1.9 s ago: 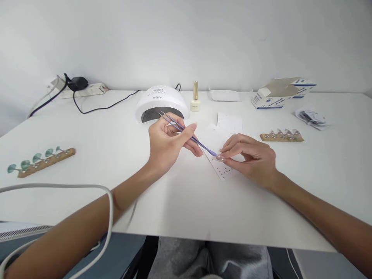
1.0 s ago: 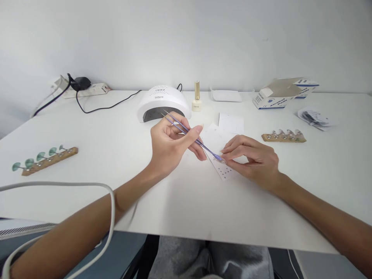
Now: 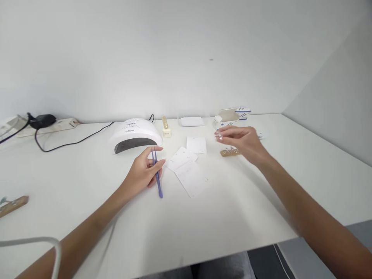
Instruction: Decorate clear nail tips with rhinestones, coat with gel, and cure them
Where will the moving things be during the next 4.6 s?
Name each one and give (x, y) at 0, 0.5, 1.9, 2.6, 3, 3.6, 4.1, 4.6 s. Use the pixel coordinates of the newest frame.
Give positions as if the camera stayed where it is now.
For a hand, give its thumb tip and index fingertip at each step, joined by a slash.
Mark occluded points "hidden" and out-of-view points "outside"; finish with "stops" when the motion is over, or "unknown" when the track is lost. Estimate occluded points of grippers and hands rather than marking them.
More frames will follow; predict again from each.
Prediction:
purple tweezers: (157, 174) (158, 175) (158, 176) (158, 160) (161, 160) (158, 159) (152, 157) (152, 157)
clear nail tip on small stand: (219, 137) (249, 146) (247, 147) (244, 148) (249, 149) (191, 204) stops
wooden holder with clear nail tips: (231, 152) (231, 152) (231, 152) (234, 152) (234, 154) (172, 212) (175, 212) (175, 212)
white rhinestone sticker sheets: (188, 168) (188, 168) (188, 168) (188, 168) (188, 168) (188, 168) (185, 168) (201, 151)
left hand: (167, 160)/(164, 152) (170, 161)/(166, 153) (170, 163)/(167, 155) (162, 161)/(164, 156) (161, 162)/(164, 160) (160, 161)/(159, 168) (154, 155)/(155, 165) (156, 157)/(156, 158)
right hand: (219, 141)/(220, 138) (249, 146)/(249, 145) (247, 148)/(247, 145) (246, 153)/(247, 150) (246, 156)/(249, 154) (190, 214)/(190, 204) (188, 181)/(177, 168) (178, 121)/(177, 118)

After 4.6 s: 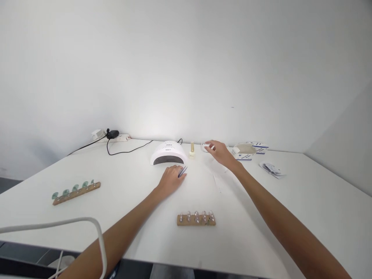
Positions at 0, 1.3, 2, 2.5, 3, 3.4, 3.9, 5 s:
purple tweezers: (182, 172) (183, 173) (181, 178) (178, 182) stops
clear nail tip on small stand: (212, 217) (212, 217) (212, 217) (212, 217) (212, 217) (212, 217) (204, 214) (203, 214)
cream gel polish bottle: (192, 153) (200, 172) (200, 172) (200, 172) (195, 175) stops
gold polish cap with brush: (192, 146) (202, 164) (193, 167) (184, 165) (183, 167) (188, 173) (195, 178) (198, 186)
left hand: (185, 172)/(184, 173) (188, 172)/(188, 171) (194, 173)/(191, 153) (186, 163)/(186, 155) (185, 164)/(189, 159) (189, 167)/(193, 163) (200, 178)/(199, 173) (204, 190)/(208, 180)
right hand: (206, 148)/(204, 145) (202, 156)/(203, 160) (193, 164)/(194, 168) (208, 168)/(206, 161) (198, 178)/(198, 173) (227, 225)/(215, 203) (206, 220)/(208, 213) (205, 220)/(207, 213)

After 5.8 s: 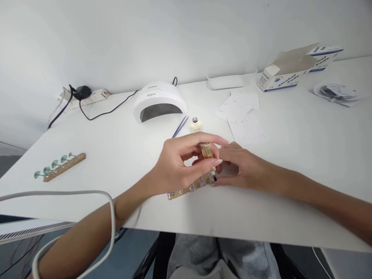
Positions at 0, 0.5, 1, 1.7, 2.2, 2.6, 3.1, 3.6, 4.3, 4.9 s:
gold polish cap with brush: (207, 152) (202, 148) (196, 144) (195, 147) (198, 147) (194, 140) (193, 138) (194, 132) (208, 154) (206, 152)
left hand: (217, 161)/(228, 142) (212, 155)/(223, 137) (208, 150)/(214, 138) (207, 153)/(212, 141) (211, 153)/(214, 141) (207, 143)/(204, 122) (205, 139)/(204, 127) (199, 131)/(202, 116) (220, 166)/(217, 150) (221, 166)/(219, 149)

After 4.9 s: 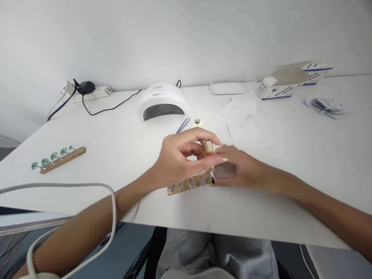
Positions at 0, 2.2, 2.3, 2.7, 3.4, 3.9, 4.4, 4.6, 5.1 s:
clear nail tip on small stand: (210, 177) (211, 177) (211, 177) (211, 176) (211, 176) (210, 159) (212, 169) stops
wooden holder with clear nail tips: (190, 184) (190, 185) (190, 185) (191, 182) (190, 183) (196, 175) stops
gold polish cap with brush: (208, 150) (213, 150) (213, 152) (204, 143) (174, 104) (159, 87) (171, 107) (175, 107) (177, 109)
left hand: (221, 163)/(220, 147) (223, 158)/(225, 142) (224, 160)/(225, 146) (214, 149)/(215, 136) (183, 104)/(179, 89) (169, 81)/(159, 72) (180, 103)/(174, 97) (182, 104)/(176, 97) (186, 106)/(181, 98)

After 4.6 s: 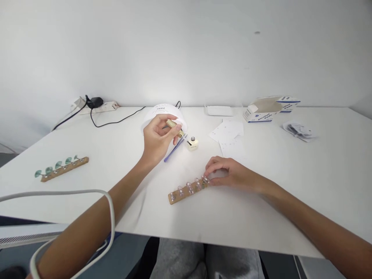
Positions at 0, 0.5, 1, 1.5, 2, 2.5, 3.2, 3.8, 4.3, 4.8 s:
cream gel polish bottle: (193, 143) (193, 143) (193, 143) (193, 143) (190, 149) (189, 155) (193, 153) (197, 154) stops
gold polish cap with brush: (176, 128) (177, 130) (177, 129) (172, 126) (169, 126) (178, 132) (191, 142) (196, 144) (194, 143) (192, 143)
left hand: (181, 126)/(177, 121) (184, 128)/(181, 122) (183, 128)/(180, 122) (178, 123)/(173, 118) (172, 120)/(170, 111) (182, 130)/(181, 117) (197, 146)/(203, 134) (200, 146)/(211, 139) (199, 143)/(206, 139) (195, 142)/(200, 135)
right hand: (209, 185)/(204, 179) (207, 183)/(206, 181) (214, 181)/(209, 177) (217, 159)/(214, 162) (190, 153)/(189, 147) (189, 160)/(191, 155) (193, 158)/(192, 153) (193, 159)/(197, 156) stops

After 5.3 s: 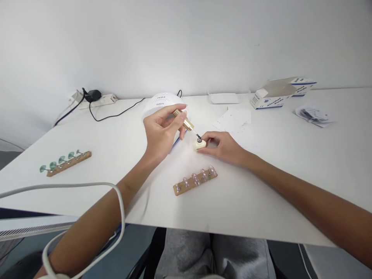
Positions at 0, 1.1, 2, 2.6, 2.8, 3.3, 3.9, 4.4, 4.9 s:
gold polish cap with brush: (184, 121) (204, 153) (199, 148) (202, 150) (207, 155) (207, 155) (203, 154) (201, 153) (198, 150)
left hand: (187, 113)/(189, 108) (213, 151)/(214, 149) (209, 145)/(211, 144) (210, 149)/(217, 146) (214, 154)/(222, 151) (214, 154)/(224, 149) (211, 148)/(216, 149) (208, 148)/(215, 149) (207, 147)/(213, 148)
right hand: (198, 150)/(201, 146) (215, 179)/(212, 172) (215, 180)/(212, 173) stops

